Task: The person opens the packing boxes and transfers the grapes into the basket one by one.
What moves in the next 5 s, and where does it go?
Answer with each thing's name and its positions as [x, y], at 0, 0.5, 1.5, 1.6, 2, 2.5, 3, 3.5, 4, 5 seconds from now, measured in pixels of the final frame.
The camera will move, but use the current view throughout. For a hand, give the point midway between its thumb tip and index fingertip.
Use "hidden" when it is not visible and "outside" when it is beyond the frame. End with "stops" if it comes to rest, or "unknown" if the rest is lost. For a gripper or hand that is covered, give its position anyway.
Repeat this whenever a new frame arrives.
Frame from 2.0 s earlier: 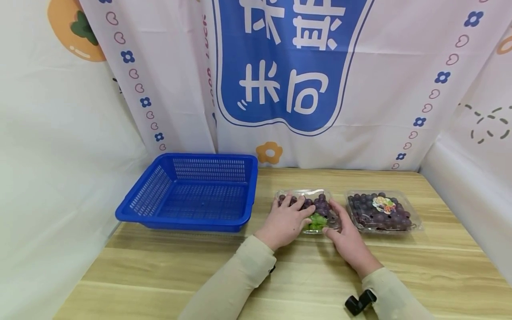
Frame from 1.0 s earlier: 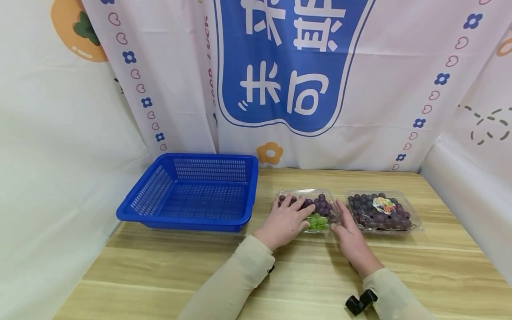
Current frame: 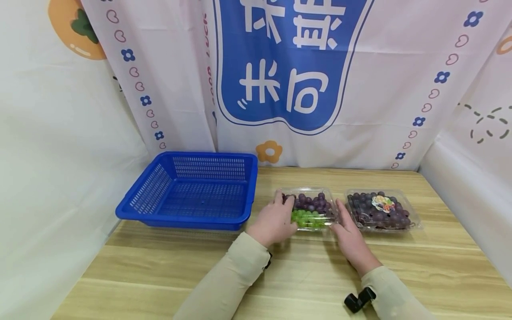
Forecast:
left hand: [287, 208] [284, 207] [283, 191] [282, 189] [279, 181] [286, 189] [305, 210] [319, 223] [319, 226] [310, 193]

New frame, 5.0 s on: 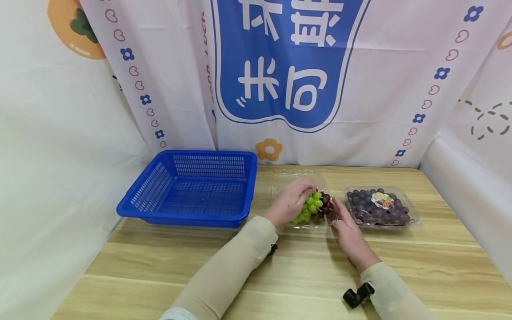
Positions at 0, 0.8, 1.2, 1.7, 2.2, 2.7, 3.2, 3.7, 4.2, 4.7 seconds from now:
bunch of green grapes: [308, 208] [295, 178] [271, 152] [233, 148] [232, 175] [238, 188] [239, 190] stops
left hand: [309, 190] [283, 150] [264, 120] [229, 120] [225, 154] [232, 169] [232, 176] [237, 161] [269, 148] [304, 173]

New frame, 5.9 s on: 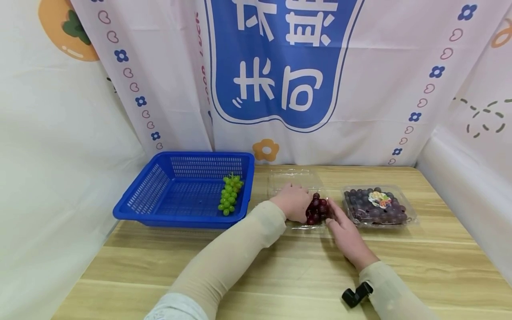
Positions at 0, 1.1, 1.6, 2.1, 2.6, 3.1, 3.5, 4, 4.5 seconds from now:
bunch of dark red grapes: [304, 209] [307, 206] [303, 189] [297, 173] [274, 150] [236, 147] [212, 156] [210, 173] [213, 181]
left hand: [302, 210] [304, 208] [305, 184] [296, 166] [271, 140] [231, 129] [207, 144] [203, 167] [205, 173]

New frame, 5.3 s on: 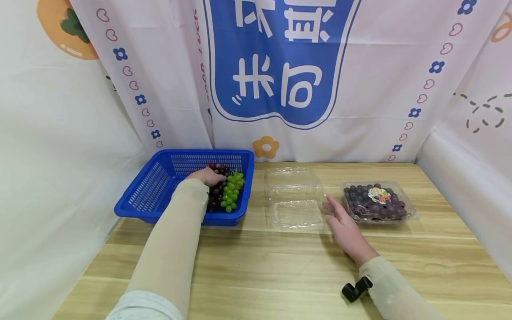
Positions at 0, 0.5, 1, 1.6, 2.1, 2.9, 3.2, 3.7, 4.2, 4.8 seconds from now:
left hand: [211, 174] [212, 171] [216, 162] [261, 155] [314, 173] [368, 195] [378, 203] [373, 205] stops

